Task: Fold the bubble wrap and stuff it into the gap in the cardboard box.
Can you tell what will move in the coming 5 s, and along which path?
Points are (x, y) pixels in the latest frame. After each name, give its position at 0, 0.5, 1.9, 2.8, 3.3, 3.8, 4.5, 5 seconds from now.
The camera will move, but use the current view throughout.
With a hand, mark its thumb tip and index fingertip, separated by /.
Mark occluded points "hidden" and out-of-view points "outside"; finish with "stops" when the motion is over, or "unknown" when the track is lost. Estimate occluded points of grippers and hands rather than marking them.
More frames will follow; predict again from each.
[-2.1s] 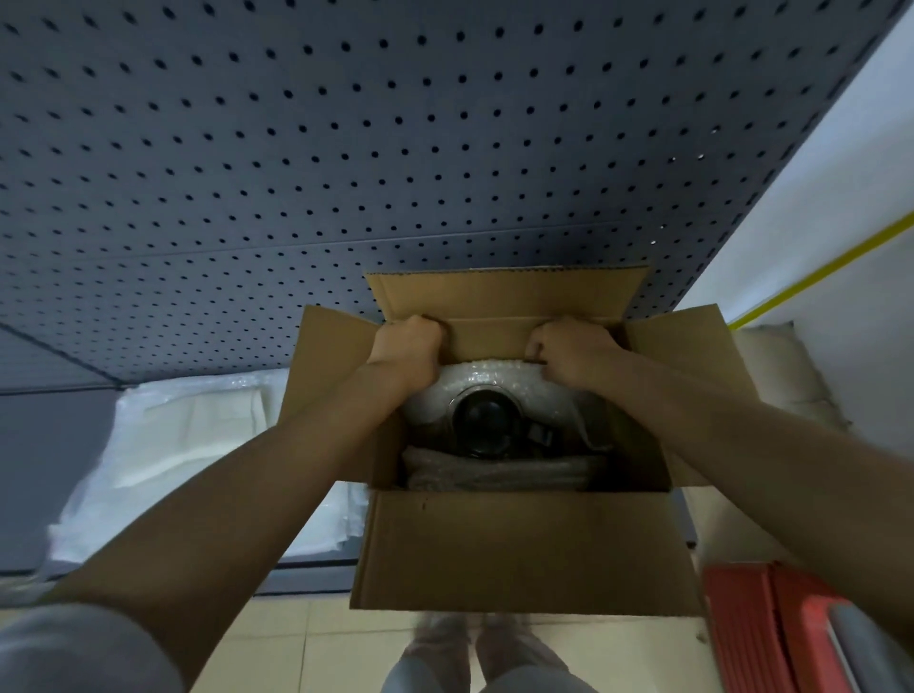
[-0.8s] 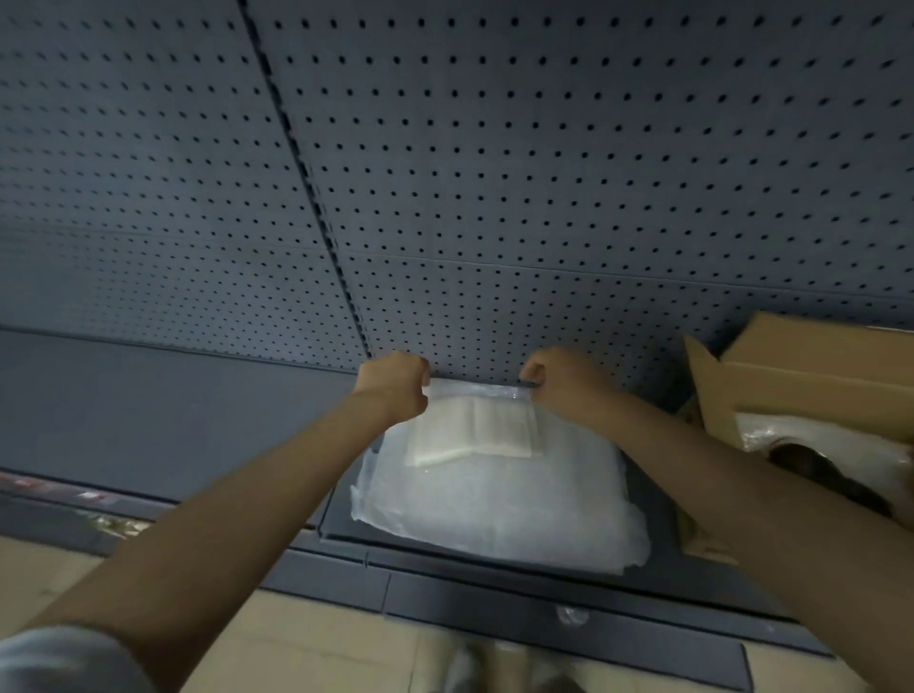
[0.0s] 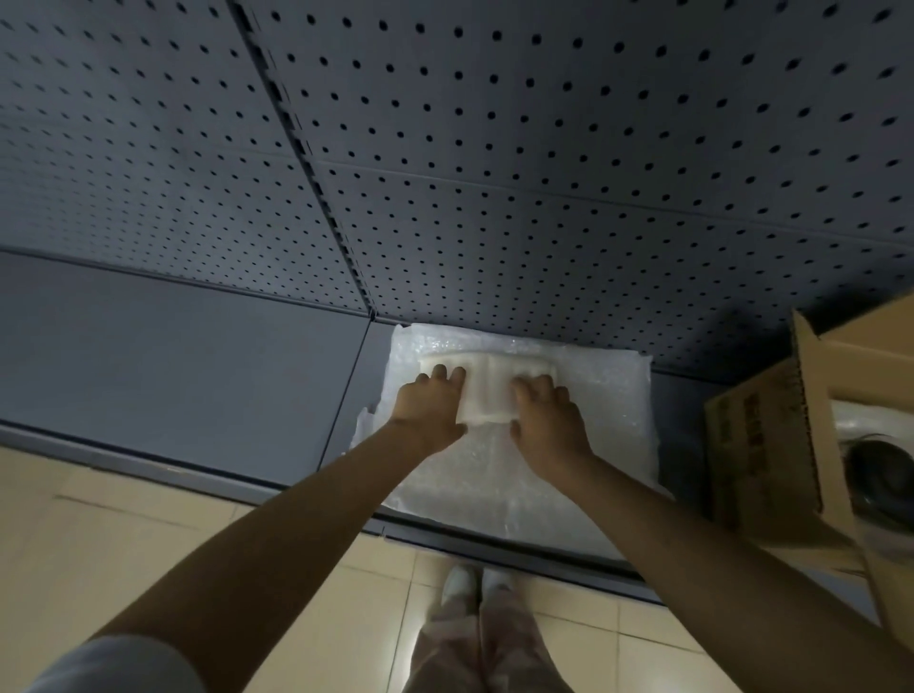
folded whitish bubble wrap: (488, 389) (501, 348) outside (839, 453) (799, 489) (791, 495) (800, 502) (782, 494)
left hand: (467, 420)/(457, 369) (482, 359)/(472, 330) (872, 329)/(833, 301) (848, 409)/(835, 333) (840, 407)/(817, 336) (841, 406)/(816, 332) (823, 401)/(818, 329) (836, 412)/(822, 332)
right hand: (516, 415)/(518, 376) (529, 339)/(531, 344) outside (873, 422)/(853, 428) (819, 432)/(805, 417) (790, 443)/(771, 425) (785, 445)/(765, 435) (776, 459)/(755, 415)

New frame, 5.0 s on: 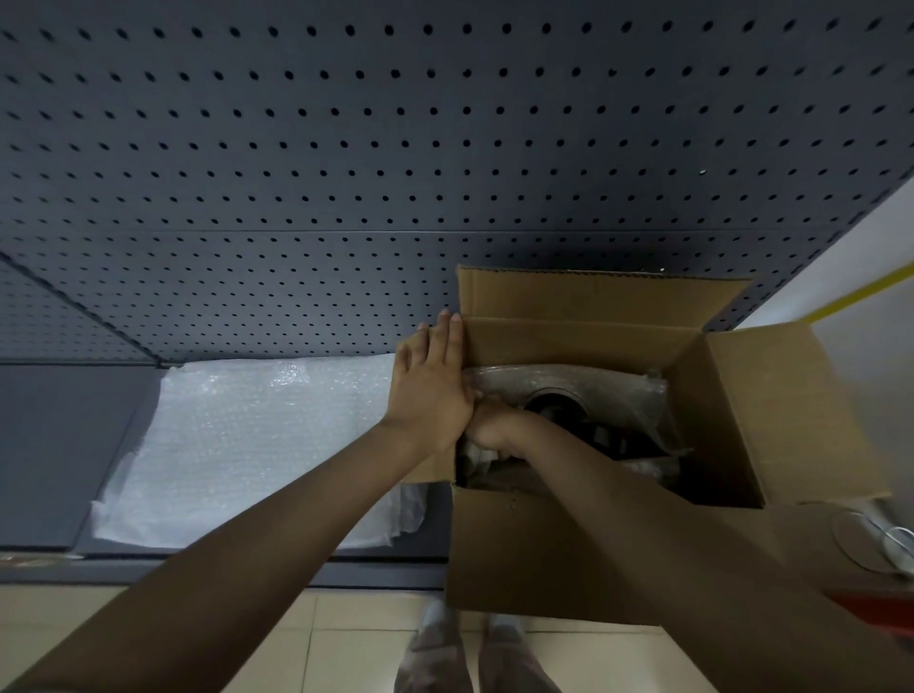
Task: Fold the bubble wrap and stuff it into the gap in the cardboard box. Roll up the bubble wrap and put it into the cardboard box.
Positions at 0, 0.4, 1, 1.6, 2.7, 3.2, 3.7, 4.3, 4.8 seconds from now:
clear bubble wrap sheet: (260, 447) (260, 447) (260, 447) (260, 447) (260, 447) (239, 447) (186, 451) (113, 458) (97, 443)
left hand: (474, 374)/(451, 310) (471, 373)/(453, 310) (464, 370)/(445, 318) (209, 379)/(201, 341) (255, 470)/(264, 427) (255, 469)/(264, 427) (257, 480)/(269, 436) (135, 447)/(154, 446) (109, 414)/(130, 403)
right hand: (465, 425)/(465, 390) (473, 424)/(485, 401) (482, 391)/(494, 415) (243, 354)/(257, 355) (334, 440)/(382, 421) (344, 437)/(402, 431) (313, 427)/(327, 415) (151, 457)/(174, 435) (200, 389)/(234, 390)

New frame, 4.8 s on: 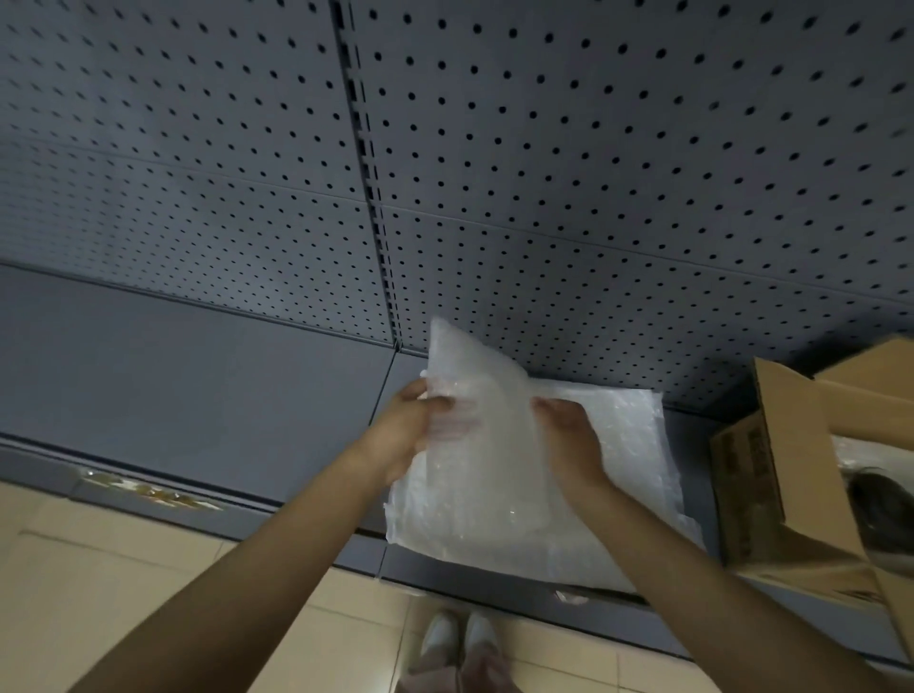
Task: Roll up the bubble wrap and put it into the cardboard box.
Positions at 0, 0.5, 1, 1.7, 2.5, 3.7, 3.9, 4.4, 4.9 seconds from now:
clear bubble wrap sheet: (483, 436) (517, 406) (525, 419) (540, 426) (540, 414) (514, 449) (518, 456) (548, 437) outside
left hand: (456, 404)/(463, 394) (475, 374)/(488, 360) (469, 400)/(481, 399) (475, 404)/(468, 328) (513, 385)/(516, 335) (512, 497)/(521, 395) (511, 490)/(524, 419) (541, 466)/(541, 405) (694, 403)/(679, 350)
right hand: (534, 396)/(539, 400) (583, 357)/(528, 381) (558, 390)/(530, 396) (598, 390)/(616, 346) (554, 415)/(569, 438) (515, 507)/(523, 403) (510, 520)/(522, 411) (553, 460)/(567, 436) outside

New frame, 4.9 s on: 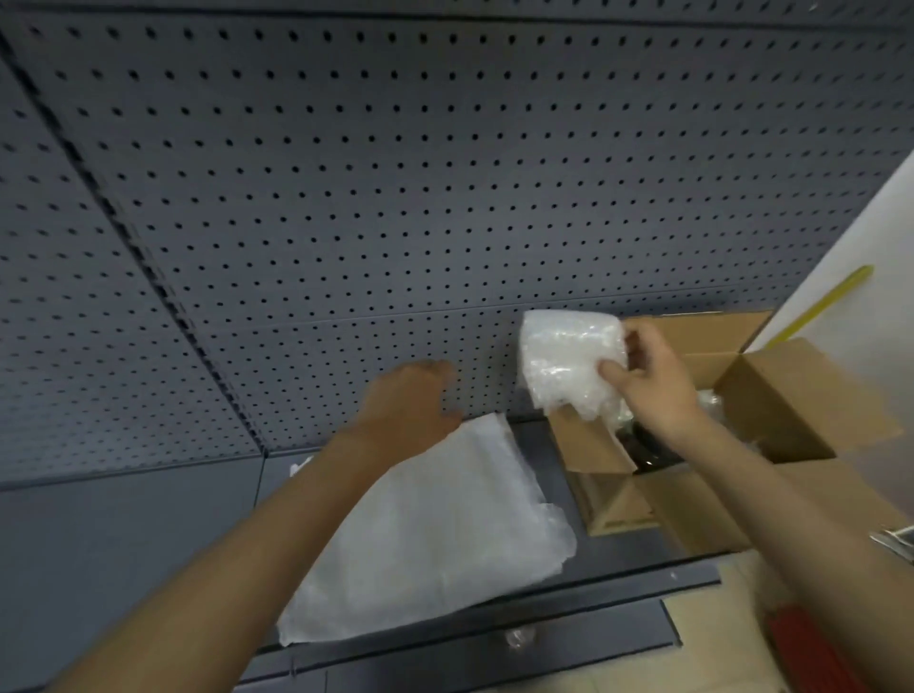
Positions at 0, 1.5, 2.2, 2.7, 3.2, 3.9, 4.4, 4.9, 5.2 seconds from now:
clear bubble wrap sheet: (571, 360) (703, 418) (698, 421) (722, 409) (722, 409) (710, 427) (686, 427) (678, 422) (684, 405)
left hand: (465, 404)/(451, 371) (606, 411)/(590, 392) (612, 418)/(598, 395) (616, 415)/(597, 401) (622, 411)/(603, 399) (635, 429)/(602, 400) (633, 431)/(602, 403) stops
right hand: (596, 360)/(607, 339) (714, 427)/(681, 403) (703, 419)/(676, 400) (738, 457)/(766, 471) (731, 459)/(754, 465) (702, 424)/(673, 394) (712, 429)/(668, 400) (705, 426)/(666, 396) (706, 436)/(694, 430)

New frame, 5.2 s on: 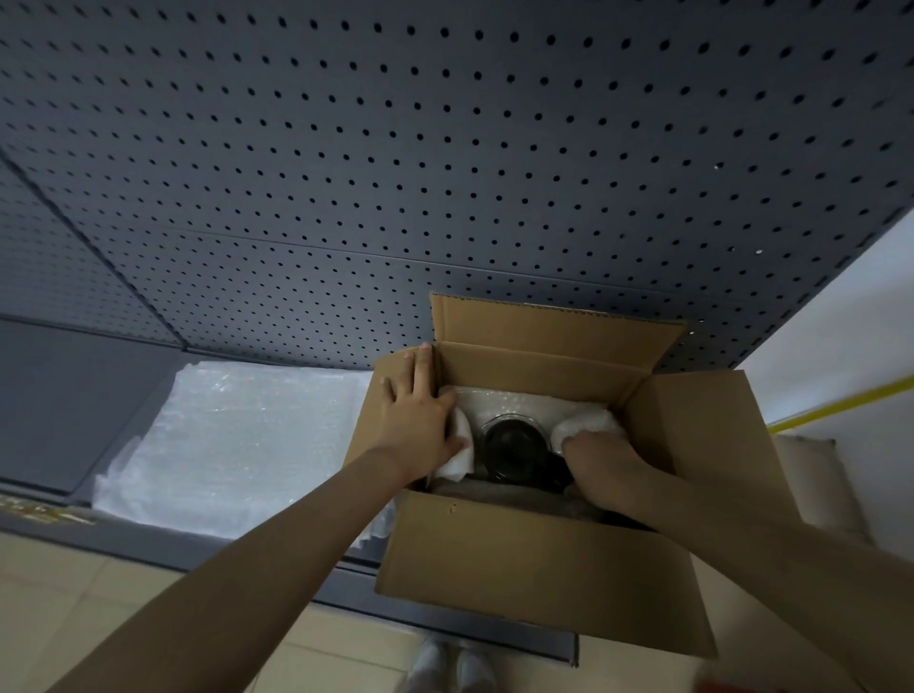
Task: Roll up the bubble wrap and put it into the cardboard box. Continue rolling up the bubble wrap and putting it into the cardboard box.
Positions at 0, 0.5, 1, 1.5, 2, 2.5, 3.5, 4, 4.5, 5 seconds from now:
clear bubble wrap sheet: (586, 427) (580, 428) (592, 467) (581, 425) stops
clear bubble wrap sheet: (243, 447) (243, 447) (243, 447) (243, 447) (243, 447) (231, 440) (205, 434) (187, 418) (137, 363) (151, 355)
left hand: (466, 437)/(451, 400) (467, 437)/(456, 411) (454, 416)/(437, 383) (235, 379)/(240, 343) (186, 436)/(201, 410) (212, 466)/(232, 435) (191, 436)/(192, 427) (178, 408)/(186, 364) (143, 394)/(191, 314) (151, 378)/(184, 332)
right hand: (574, 471)/(574, 459) (550, 494)/(550, 468) (544, 479)/(555, 461) (372, 342)/(360, 358) (271, 429)/(292, 413) (279, 440)/(299, 438) (209, 446)/(216, 437) (204, 417)/(250, 380) (135, 359)/(185, 310) (158, 390)/(182, 347)

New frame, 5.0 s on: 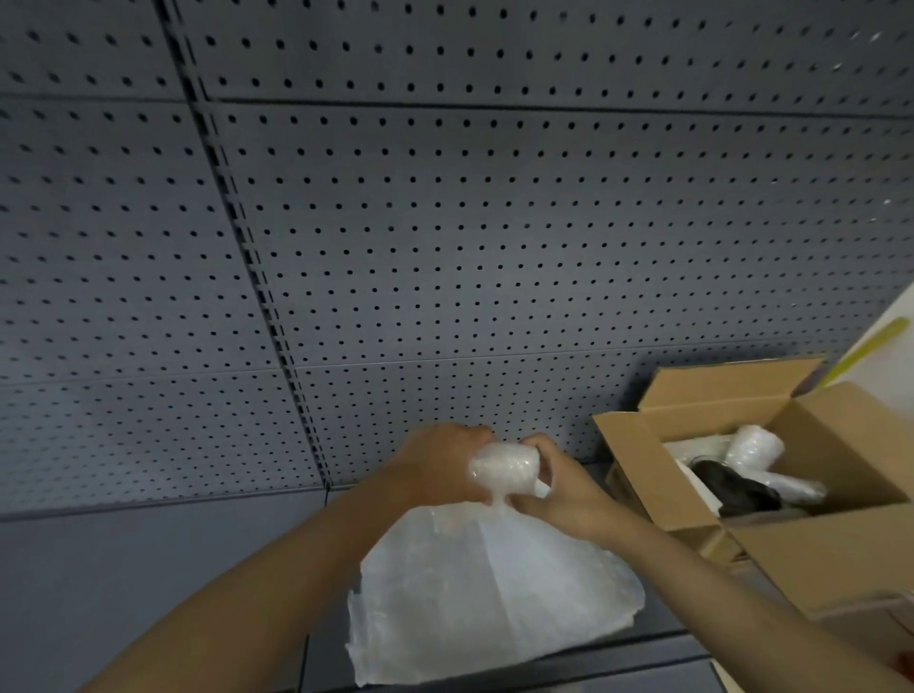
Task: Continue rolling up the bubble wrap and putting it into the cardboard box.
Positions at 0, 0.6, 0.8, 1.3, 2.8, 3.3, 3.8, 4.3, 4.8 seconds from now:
folded whitish bubble wrap: (700, 486) (700, 486) (700, 486) (700, 486) (700, 486) (700, 486) (700, 486) (700, 486) (673, 499)
clear bubble wrap sheet: (506, 470) (517, 476) (575, 453) (865, 423) hidden hidden (852, 482) outside outside
left hand: (497, 495)/(494, 447) (487, 496)/(488, 442) (518, 450)/(507, 405) (669, 421)/(635, 393) (671, 446)/(639, 412) (667, 445)/(640, 410) stops
right hand: (503, 505)/(512, 458) (523, 479)/(526, 449) (585, 447)/(585, 418) (844, 421)/(836, 400) unknown

